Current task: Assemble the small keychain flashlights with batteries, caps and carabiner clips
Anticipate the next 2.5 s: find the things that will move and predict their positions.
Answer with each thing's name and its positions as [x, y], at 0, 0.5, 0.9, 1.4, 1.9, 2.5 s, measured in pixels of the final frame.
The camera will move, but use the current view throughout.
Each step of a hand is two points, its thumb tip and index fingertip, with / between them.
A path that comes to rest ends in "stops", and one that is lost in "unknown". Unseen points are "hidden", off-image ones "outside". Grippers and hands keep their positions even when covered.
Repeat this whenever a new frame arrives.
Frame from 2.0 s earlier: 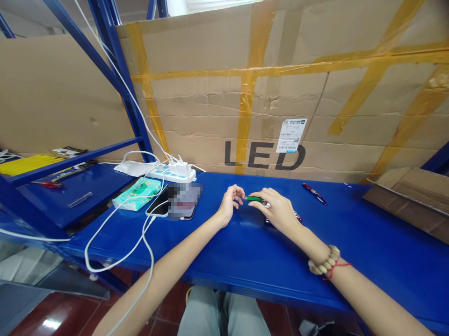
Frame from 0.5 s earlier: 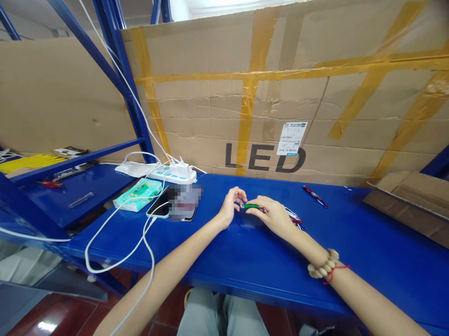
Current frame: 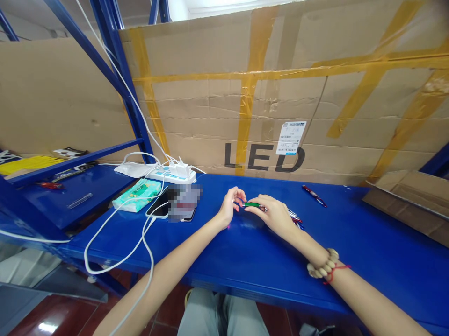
green keychain flashlight with carabiner: [253, 204] [251, 204] [254, 207] [265, 217] [282, 233] [282, 233]
right hand: [245, 207]/[246, 206] [246, 205]/[244, 206] [245, 209]/[247, 207] [259, 218]/[269, 229] [283, 235]/[278, 227] [306, 194]/[305, 192]

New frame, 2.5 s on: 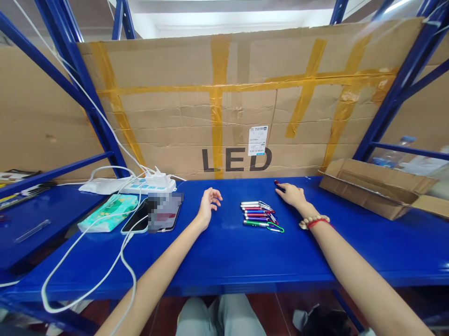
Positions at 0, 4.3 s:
red flashlight body: [279, 185] [265, 188]
left hand: [212, 188]/[220, 196] outside/[241, 320]
right hand: [277, 188]/[276, 187] [286, 242]/[281, 236]

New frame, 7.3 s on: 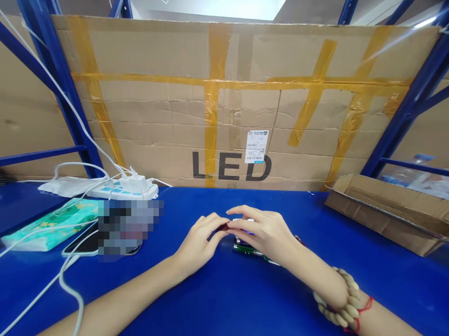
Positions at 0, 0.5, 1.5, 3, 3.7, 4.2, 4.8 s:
red flashlight body: [224, 227] [214, 215] [225, 229] [218, 223] [225, 233] [226, 232] [222, 231]
silver button battery: [285, 252] [285, 252] hidden [277, 251] [238, 225] [235, 227] [230, 228]
silver button battery: hidden [274, 230] [232, 227] hidden hidden hidden hidden
left hand: [225, 228]/[232, 227] [223, 215]/[224, 217] [232, 232]/[235, 231] [229, 224]/[230, 225] [236, 236]/[238, 233] stops
right hand: [231, 229]/[228, 227] [283, 226]/[280, 218] [232, 226]/[229, 229] [282, 260]/[277, 253] [241, 224]/[236, 211] [232, 227]/[230, 213] [231, 231]/[228, 227]

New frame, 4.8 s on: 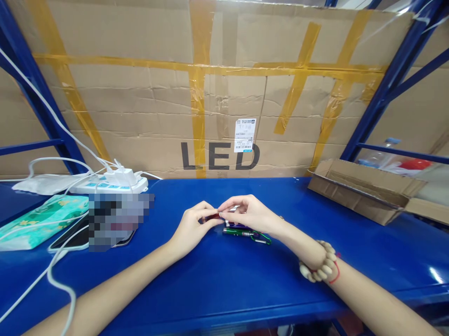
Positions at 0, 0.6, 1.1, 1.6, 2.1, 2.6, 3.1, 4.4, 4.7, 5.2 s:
red flashlight body: [213, 217] [211, 210] [213, 209] [217, 213] [217, 211] [212, 209] [213, 208] [204, 211] stops
red end cap with carabiner: hidden [284, 229] [258, 194] [231, 211] [253, 227] [256, 227] [255, 229] [225, 206] [224, 210] [224, 214]
left hand: [223, 219]/[226, 216] [219, 210]/[221, 212] [221, 209]/[221, 216] [224, 215]/[225, 225] [221, 211]/[225, 218] [219, 209]/[219, 216] [219, 208]/[220, 216] [227, 219]/[213, 215] [219, 215]/[208, 215] [230, 224]/[211, 219]
right hand: [220, 215]/[218, 212] [276, 225]/[278, 215] [258, 197]/[254, 194] [227, 208]/[227, 200] [228, 198]/[227, 191] [254, 245]/[249, 235] [263, 232]/[255, 233] [223, 208]/[222, 206] [221, 211]/[221, 210] [219, 214]/[220, 212]

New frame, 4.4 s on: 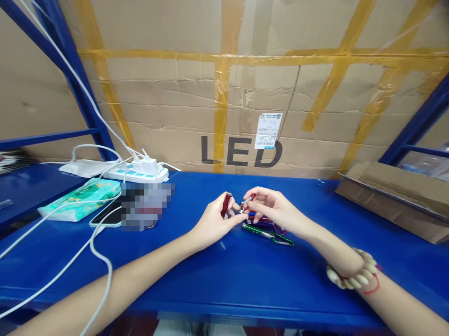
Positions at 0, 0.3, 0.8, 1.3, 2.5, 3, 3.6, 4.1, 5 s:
red flashlight body: [225, 204] [224, 203] [226, 206] [227, 207] [226, 205] [239, 206] [234, 204] [235, 207] [235, 209]
red end cap with carabiner: [248, 202] [247, 206] [245, 209] [248, 206] [244, 207] [251, 201] [257, 201] [254, 204] [251, 207]
left hand: [248, 214]/[234, 209] [241, 210]/[229, 208] [252, 220]/[232, 213] [246, 215]/[233, 213] [242, 207]/[230, 211] [240, 204]/[244, 211] [239, 204]/[244, 205] [241, 205]/[247, 207] [238, 209]/[245, 206]
right hand: [246, 204]/[244, 201] [244, 206]/[242, 205] [241, 209]/[240, 207] [243, 212]/[239, 209] [242, 207]/[234, 203] [248, 204]/[243, 198] [251, 206]/[247, 202] [250, 208]/[245, 204] [244, 207]/[247, 213]

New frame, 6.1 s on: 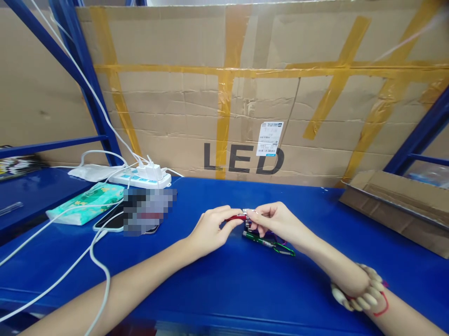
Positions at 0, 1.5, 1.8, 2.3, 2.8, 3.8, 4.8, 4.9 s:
red flashlight body: [237, 217] [236, 212] [233, 213] [227, 215] [232, 218] [235, 210] [235, 213] [235, 214]
red end cap with carabiner: [250, 219] [247, 214] [252, 215] [251, 215] [245, 220] [244, 211] [246, 216] [246, 216]
left hand: [240, 219]/[246, 216] [237, 206]/[245, 205] [240, 208]/[244, 205] [237, 212]/[246, 203] [239, 217]/[250, 210] [245, 215]/[241, 215] [243, 209]/[240, 209] [242, 208]/[240, 208]
right hand: [244, 213]/[251, 229] [244, 212]/[235, 205] [245, 213]/[237, 208] [243, 217]/[237, 209] [243, 226]/[241, 230] [244, 211]/[234, 209] [244, 211]/[238, 209] [244, 211]/[238, 215]

